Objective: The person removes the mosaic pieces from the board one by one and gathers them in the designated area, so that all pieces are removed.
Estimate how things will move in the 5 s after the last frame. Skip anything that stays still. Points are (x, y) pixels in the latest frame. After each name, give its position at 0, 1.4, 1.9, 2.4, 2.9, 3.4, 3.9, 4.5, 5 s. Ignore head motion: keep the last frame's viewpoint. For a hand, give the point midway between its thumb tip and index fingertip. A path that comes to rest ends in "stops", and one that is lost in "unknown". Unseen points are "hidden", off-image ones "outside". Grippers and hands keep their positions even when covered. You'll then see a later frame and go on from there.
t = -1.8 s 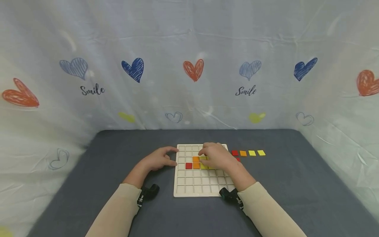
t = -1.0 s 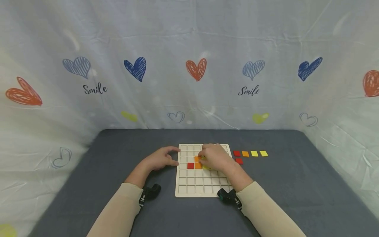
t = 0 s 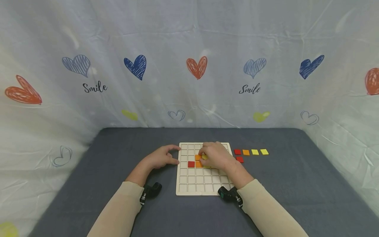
orange square tile: (198, 157) (234, 150) (247, 153) (250, 160) stops
right hand: (198, 159) (235, 152) (249, 155) (253, 161) (250, 161) (244, 153) (224, 155) (206, 158) (206, 160)

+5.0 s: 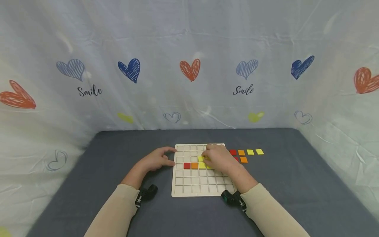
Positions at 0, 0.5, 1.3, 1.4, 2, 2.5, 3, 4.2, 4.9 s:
yellow square tile: (201, 159) (201, 158) (221, 150) (225, 149) (246, 153) (252, 159) stops
right hand: (201, 161) (201, 159) (223, 151) (226, 150) (248, 154) (254, 160) (253, 157) (209, 160) (208, 157)

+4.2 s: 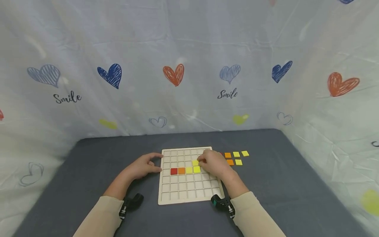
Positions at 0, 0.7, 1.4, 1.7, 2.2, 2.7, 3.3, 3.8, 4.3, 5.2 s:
yellow square tile: (196, 163) (196, 162) (196, 163) (196, 163) (204, 158) (223, 151) (246, 156) (248, 161) stops
right hand: (196, 164) (195, 161) (195, 163) (195, 163) (204, 159) (224, 152) (247, 158) (249, 162) (243, 152) (198, 152)

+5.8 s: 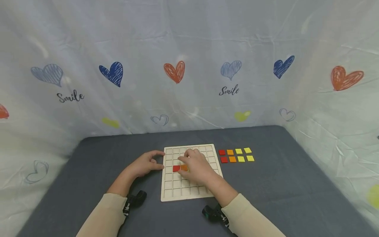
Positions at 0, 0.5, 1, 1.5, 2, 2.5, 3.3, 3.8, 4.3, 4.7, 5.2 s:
red square tile: (176, 169) (176, 168) (176, 168) (175, 168) (178, 161) (199, 151) (227, 164) (226, 168) stops
right hand: (177, 165) (176, 169) (175, 168) (174, 167) (178, 161) (199, 153) (227, 166) (225, 167) (218, 152) (200, 154) (183, 169)

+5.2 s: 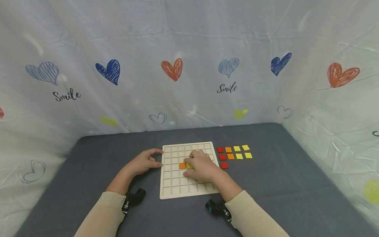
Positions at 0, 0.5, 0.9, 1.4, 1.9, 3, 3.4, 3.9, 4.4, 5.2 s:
orange square tile: (182, 166) (182, 165) (185, 157) (202, 146) (225, 146) (233, 165) stops
right hand: (182, 167) (181, 165) (185, 158) (202, 147) (226, 148) (231, 156) (222, 148) (201, 154) (190, 166) (189, 167)

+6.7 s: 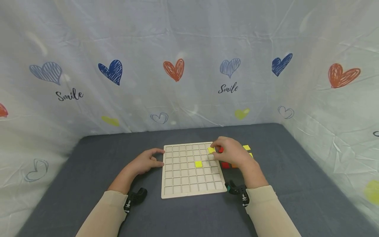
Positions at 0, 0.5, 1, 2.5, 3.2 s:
yellow square tile: (211, 149) (233, 152) (242, 164) hidden (243, 165)
right hand: (211, 152) (232, 153) (242, 165) (206, 155) (198, 165)

